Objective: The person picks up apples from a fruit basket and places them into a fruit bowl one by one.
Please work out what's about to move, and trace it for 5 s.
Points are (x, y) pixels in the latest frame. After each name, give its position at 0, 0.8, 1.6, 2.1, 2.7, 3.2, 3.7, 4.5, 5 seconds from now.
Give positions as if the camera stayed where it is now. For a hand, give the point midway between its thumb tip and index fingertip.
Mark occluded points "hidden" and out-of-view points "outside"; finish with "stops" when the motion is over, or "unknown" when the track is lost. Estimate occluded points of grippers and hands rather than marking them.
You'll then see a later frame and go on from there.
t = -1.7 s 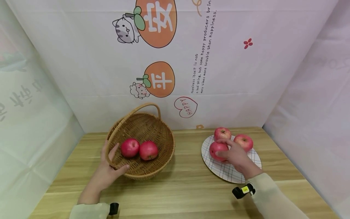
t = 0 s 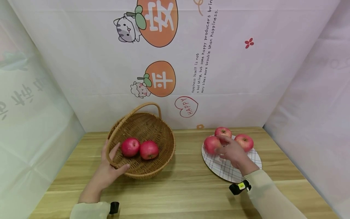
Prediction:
right hand: (220, 142) (221, 140) (209, 134) (181, 135) (153, 140) (149, 144) (148, 146) (149, 150) (151, 147)

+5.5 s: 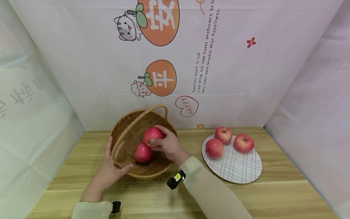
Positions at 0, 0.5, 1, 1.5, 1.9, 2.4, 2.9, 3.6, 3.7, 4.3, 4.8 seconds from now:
large red apple: (154, 137) (156, 135) (164, 143) (192, 150) (226, 153) (252, 157) (255, 160) (250, 160) (251, 160) (253, 159) (256, 159)
right hand: (155, 133) (160, 128) (169, 136) (198, 142) (231, 145) (260, 149) (261, 152) (258, 153) (259, 152) (263, 152) (268, 152)

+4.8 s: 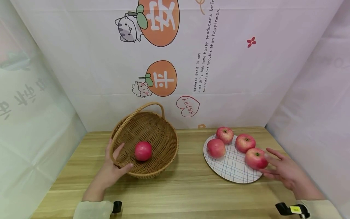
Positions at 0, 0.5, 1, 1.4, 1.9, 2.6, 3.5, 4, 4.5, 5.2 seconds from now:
right hand: (270, 152) (271, 145) (243, 140) (215, 138) (182, 135) (154, 142) (138, 148) (143, 152) (147, 152) (146, 153)

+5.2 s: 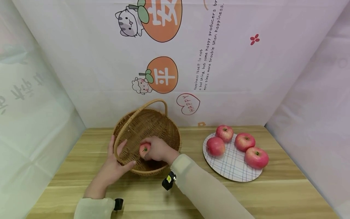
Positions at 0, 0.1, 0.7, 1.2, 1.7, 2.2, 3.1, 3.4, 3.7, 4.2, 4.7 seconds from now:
red apple: (147, 151) (147, 149) (151, 141) (157, 141) (169, 141) (192, 143) (227, 165) (233, 168) (234, 168) (232, 164) (232, 163)
right hand: (146, 150) (146, 148) (150, 138) (156, 138) (169, 138) (192, 140) (228, 160) (234, 163) (234, 163) (233, 160) (239, 155)

